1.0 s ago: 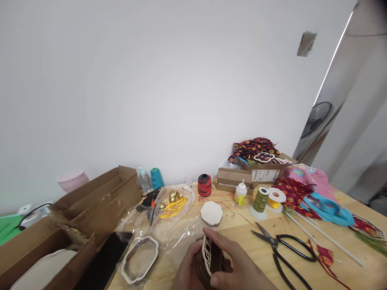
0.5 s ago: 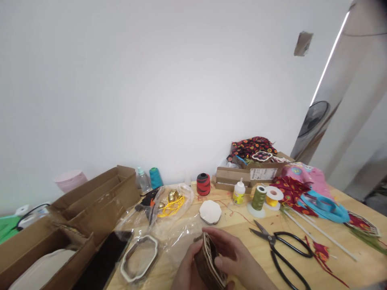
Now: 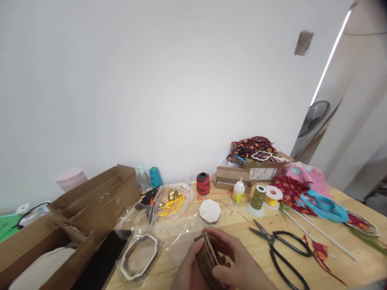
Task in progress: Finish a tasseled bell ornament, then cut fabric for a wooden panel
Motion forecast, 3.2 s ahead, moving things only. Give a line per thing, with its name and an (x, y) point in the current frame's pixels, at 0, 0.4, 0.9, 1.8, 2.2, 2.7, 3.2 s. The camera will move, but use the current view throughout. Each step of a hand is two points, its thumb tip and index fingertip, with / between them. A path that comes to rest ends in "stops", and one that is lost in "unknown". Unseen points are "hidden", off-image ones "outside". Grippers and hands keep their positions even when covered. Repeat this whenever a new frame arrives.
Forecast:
thick stack of wooden lattice panels: (208, 262) (207, 262) (207, 263) (206, 266) (206, 266) (204, 271) hidden
small stack of wooden lattice panels: hidden hidden hidden hidden hidden (215, 258) (226, 234)
left hand: (205, 237)/(217, 246) (205, 237)/(218, 245) (204, 238)/(216, 244) (205, 242)/(214, 244) (205, 242)/(215, 245) (208, 248)/(214, 251) unknown
right hand: (213, 276)/(206, 229) (212, 275)/(206, 230) (214, 265)/(208, 230) (214, 273)/(213, 228) (216, 282)/(212, 230) (214, 274)/(214, 233) (225, 223)/(222, 216)

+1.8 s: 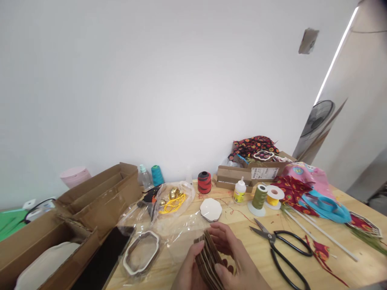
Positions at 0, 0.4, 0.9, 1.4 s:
small stack of wooden lattice panels: hidden hidden (216, 255) (227, 232)
right hand: (215, 269)/(214, 226) (217, 278)/(213, 228) (215, 270)/(215, 231) (226, 221)/(223, 214)

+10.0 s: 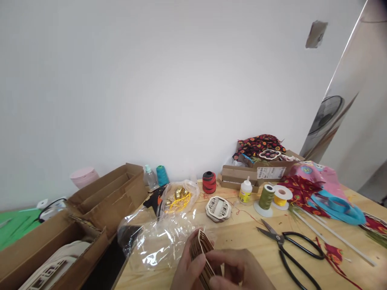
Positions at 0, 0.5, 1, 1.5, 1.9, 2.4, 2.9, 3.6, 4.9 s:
stack of octagonal wooden frames: (204, 259) (208, 264) (208, 264) (208, 265) (208, 265) (209, 266) (208, 268) (195, 268) (206, 263)
thin bunch of octagonal wooden frames: hidden hidden hidden hidden hidden hidden (217, 259) (218, 204) (219, 205)
left hand: (201, 251)/(199, 232) (204, 252)/(203, 234) (205, 253)/(202, 234) (206, 255)/(206, 235) (206, 254)/(207, 236) (207, 254)/(207, 237) (208, 251)/(206, 235) (190, 244)/(189, 235) (201, 239)/(200, 231)

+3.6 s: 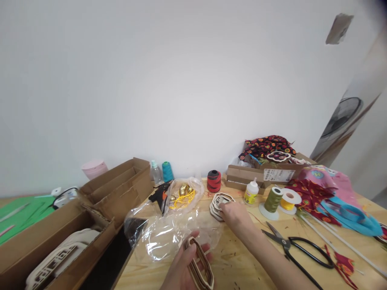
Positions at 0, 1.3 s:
stack of octagonal wooden frames: (199, 264) (211, 260)
left hand: (195, 240)/(193, 232) (206, 237)/(205, 228)
right hand: (224, 212)/(221, 213) (214, 268)/(217, 279)

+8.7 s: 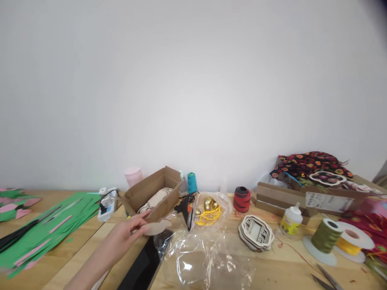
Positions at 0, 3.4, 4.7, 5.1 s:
gourd-shaped wooden cutout: (157, 228) (267, 215) stops

